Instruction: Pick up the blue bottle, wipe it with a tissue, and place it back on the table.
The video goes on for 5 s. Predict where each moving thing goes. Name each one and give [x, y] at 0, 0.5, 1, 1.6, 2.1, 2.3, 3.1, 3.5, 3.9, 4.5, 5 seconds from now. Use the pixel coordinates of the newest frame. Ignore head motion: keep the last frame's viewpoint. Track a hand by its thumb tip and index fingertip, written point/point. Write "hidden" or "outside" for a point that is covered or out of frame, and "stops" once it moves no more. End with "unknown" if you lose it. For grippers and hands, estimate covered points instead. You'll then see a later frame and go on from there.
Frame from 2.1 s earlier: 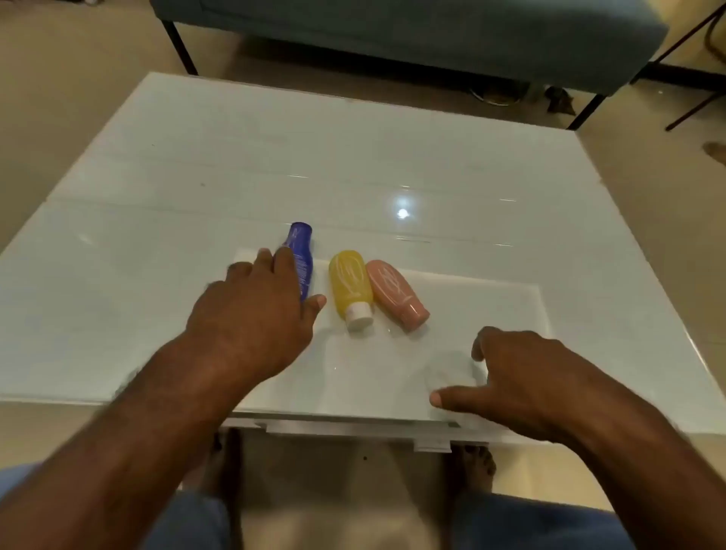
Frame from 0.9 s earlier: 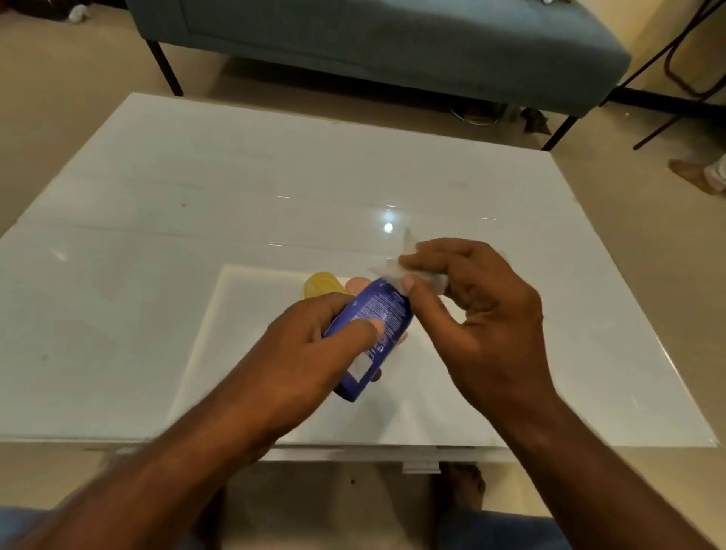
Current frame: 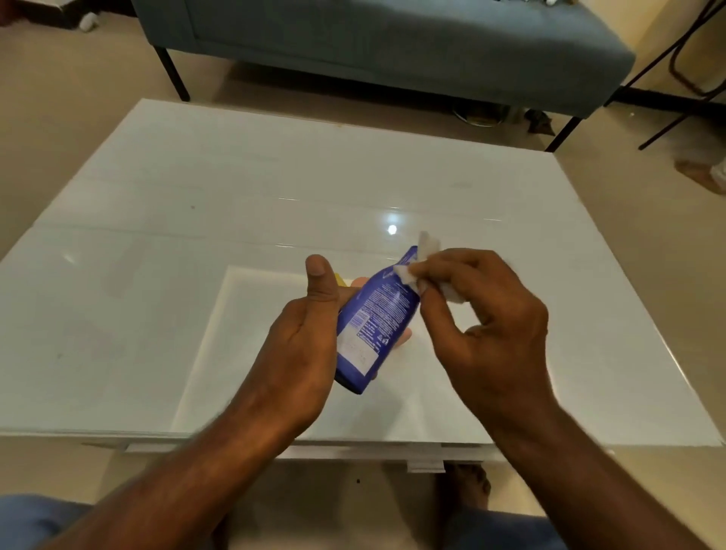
blue lotion bottle: [377, 319] [384, 339] [374, 303] [376, 310] [387, 314] [354, 289] [343, 310] [353, 327] [362, 332] [352, 328] [357, 329]
white tissue: [424, 272] [392, 289] [338, 318] [411, 263] [442, 257] [363, 333] [343, 345] [338, 364] [359, 330] [353, 328] [393, 313]
left hand: [333, 270]/[387, 302] [333, 277]/[390, 321] [295, 255]/[377, 309] [344, 278]/[368, 293] [369, 308]/[387, 311] [333, 278]/[359, 292] [316, 270]/[363, 295] [338, 282]/[382, 312] [345, 283]/[390, 316] [333, 282]/[373, 312] [334, 284]/[384, 316]
right hand: [418, 289]/[423, 270] [409, 308]/[402, 291] [346, 364]/[340, 326] [432, 284]/[425, 263] [448, 267]/[451, 257] [369, 346]/[370, 335] [359, 358]/[354, 338] [370, 361]/[353, 356] [388, 335]/[370, 323] [372, 337]/[360, 322] [399, 314]/[394, 302]

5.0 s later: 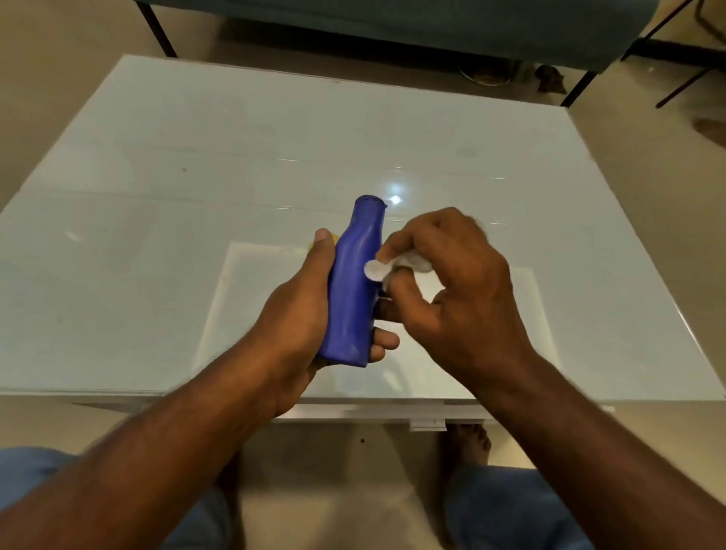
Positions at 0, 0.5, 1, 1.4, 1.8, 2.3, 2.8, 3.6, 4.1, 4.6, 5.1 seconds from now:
blue lotion bottle: [354, 284] [346, 276] [344, 276] [345, 277] [347, 278] [351, 282] [330, 270] [342, 275] [334, 276] [316, 260] [338, 266]
white tissue: [391, 268] [356, 296] [340, 309] [363, 280] [372, 258] [389, 264] [363, 302] [336, 337] [361, 284] [353, 284] [372, 278]
left hand: [330, 238]/[383, 271] [320, 234]/[365, 262] [321, 234]/[366, 264] [321, 235]/[368, 263] [328, 231]/[383, 269] [330, 233]/[383, 267] [314, 221]/[354, 245] [326, 237]/[366, 267] [348, 233]/[366, 247] [321, 217]/[345, 226] [348, 229]/[364, 233]
right hand: [398, 268]/[392, 256] [368, 304]/[354, 280] [368, 310]/[352, 308] [384, 287]/[365, 271] [388, 274]/[374, 256] [386, 279]/[386, 258] [368, 306]/[362, 296] [347, 336]/[336, 325] [369, 294]/[358, 280] [364, 297]/[354, 276] [378, 284]/[378, 271]

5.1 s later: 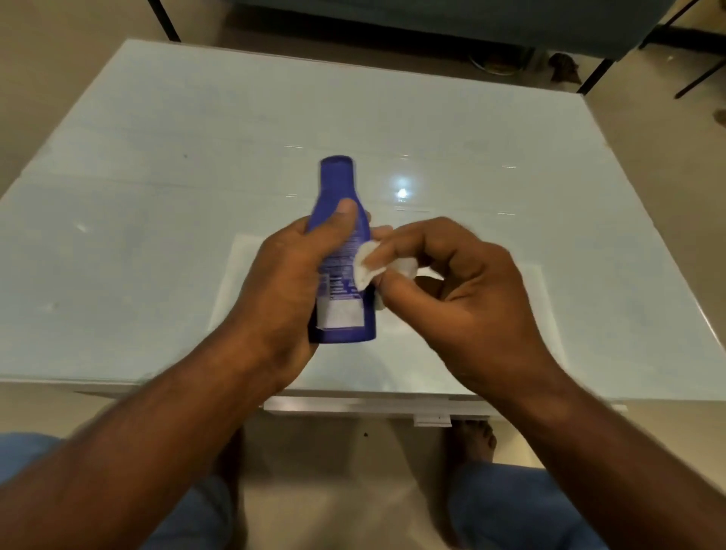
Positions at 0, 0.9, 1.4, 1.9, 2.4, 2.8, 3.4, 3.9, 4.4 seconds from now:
blue lotion bottle: [341, 253] [338, 259] [345, 279] [363, 277] [367, 281] [359, 271] [360, 274] [359, 282] [369, 282]
white tissue: [378, 265] [392, 278] [362, 289] [399, 258] [423, 238] [414, 247] [356, 322] [388, 279] [423, 243]
left hand: [352, 213]/[369, 219] [343, 212]/[377, 222] [335, 216]/[376, 246] [349, 228]/[388, 254] [349, 229]/[389, 257] [342, 225]/[379, 247] [354, 230]/[387, 267] [356, 231]/[391, 264] [362, 233]/[401, 259]
right hand: [384, 272]/[384, 258] [374, 278]/[377, 255] [367, 292]/[363, 274] [393, 259]/[398, 247] [420, 241]/[423, 224] [412, 244]/[411, 220] [361, 314]/[356, 303] [384, 272]/[388, 263] [421, 239]/[426, 231]

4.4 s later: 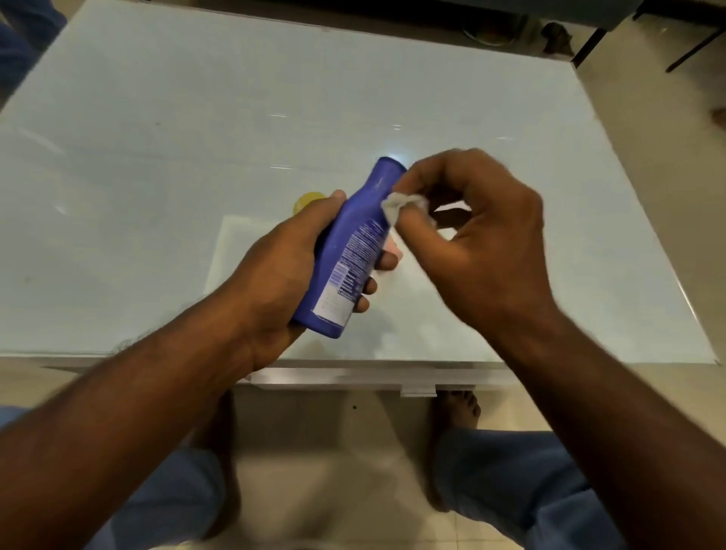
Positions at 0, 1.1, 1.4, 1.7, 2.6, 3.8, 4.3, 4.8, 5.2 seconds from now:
blue lotion bottle: [349, 249] [341, 253] [349, 253] [354, 260] [322, 249] [338, 262] [349, 277] [345, 275] [320, 297]
white tissue: [403, 208] [375, 262] [396, 234] [407, 208] [359, 246] [371, 235] [375, 237] [370, 238] [354, 257]
left hand: [341, 198]/[382, 226] [341, 197]/[377, 240] [343, 195]/[380, 237] [352, 201]/[388, 244] [349, 192]/[349, 215] [354, 204]/[366, 217] [342, 213]/[371, 228] [359, 208]/[365, 218] [349, 188]/[365, 220]
right hand: [401, 203]/[407, 195] [369, 255]/[372, 246] [388, 230]/[395, 221] [400, 206]/[407, 199] [359, 239]/[362, 237] [370, 233]/[366, 228] [374, 239]/[366, 229] [379, 230]/[373, 222] [354, 254]/[350, 243]

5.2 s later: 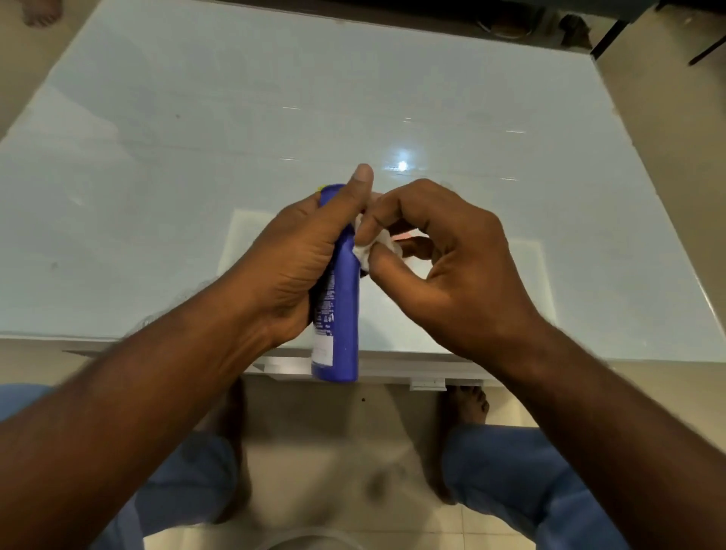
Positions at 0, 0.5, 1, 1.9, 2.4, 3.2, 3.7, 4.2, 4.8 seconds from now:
blue lotion bottle: [337, 286] [317, 262] [290, 238] [292, 240] [305, 242] [336, 276] [306, 251] [290, 247] [300, 256]
white tissue: [372, 246] [352, 265] [350, 287] [342, 289] [345, 274] [366, 247] [344, 263] [334, 263] [336, 276]
left hand: [368, 178]/[382, 211] [321, 146]/[340, 192] [261, 121]/[292, 160] [250, 122]/[290, 156] [274, 122]/[313, 161] [331, 156]/[373, 195] [287, 142]/[333, 176] [268, 163]/[304, 186] [298, 170]/[321, 201]
right hand: [372, 244]/[368, 232] [355, 260]/[347, 247] [351, 282]/[339, 271] [345, 283]/[339, 271] [347, 268]/[347, 262] [360, 252]/[360, 235] [353, 257]/[338, 248] [320, 312]/[324, 242] [316, 324]/[319, 236]

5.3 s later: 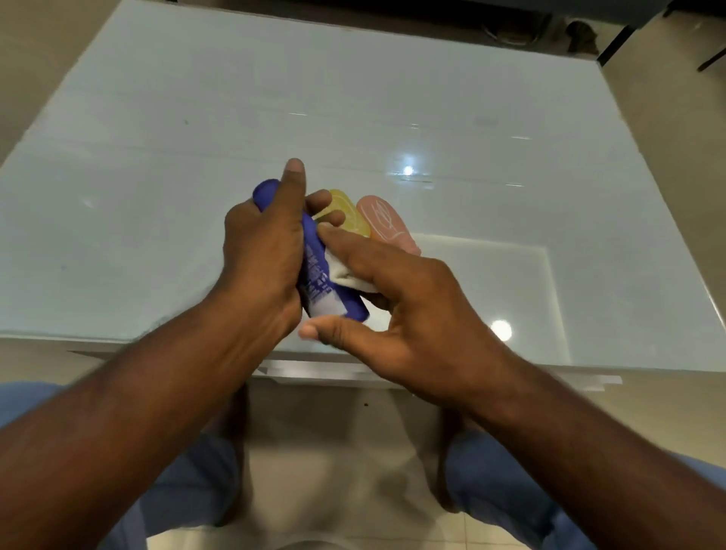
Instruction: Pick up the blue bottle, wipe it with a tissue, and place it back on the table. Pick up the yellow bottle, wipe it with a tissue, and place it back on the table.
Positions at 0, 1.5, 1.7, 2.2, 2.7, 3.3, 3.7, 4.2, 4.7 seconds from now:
blue lotion bottle: [314, 255] [319, 237] [343, 277] [350, 287] [332, 248] [276, 234] [270, 229] [284, 227] [296, 222]
white tissue: [346, 272] [363, 295] [371, 255] [366, 250] [369, 258] [470, 190] [478, 189] [439, 219] [424, 261]
left hand: [300, 164]/[318, 193] [282, 138]/[322, 163] [331, 171]/[368, 193] [349, 178]/[379, 196] [296, 145]/[339, 168] [278, 139]/[268, 148] [308, 200]/[266, 152] [298, 290]/[282, 196] [362, 265]/[317, 176]
right hand: [315, 313]/[323, 247] [347, 298]/[365, 291] [362, 248]/[370, 246] [360, 250]/[369, 244] [359, 255]/[374, 250] [479, 176]/[477, 174] [484, 178]/[483, 175] [443, 197]/[445, 200] [418, 248]/[420, 246]

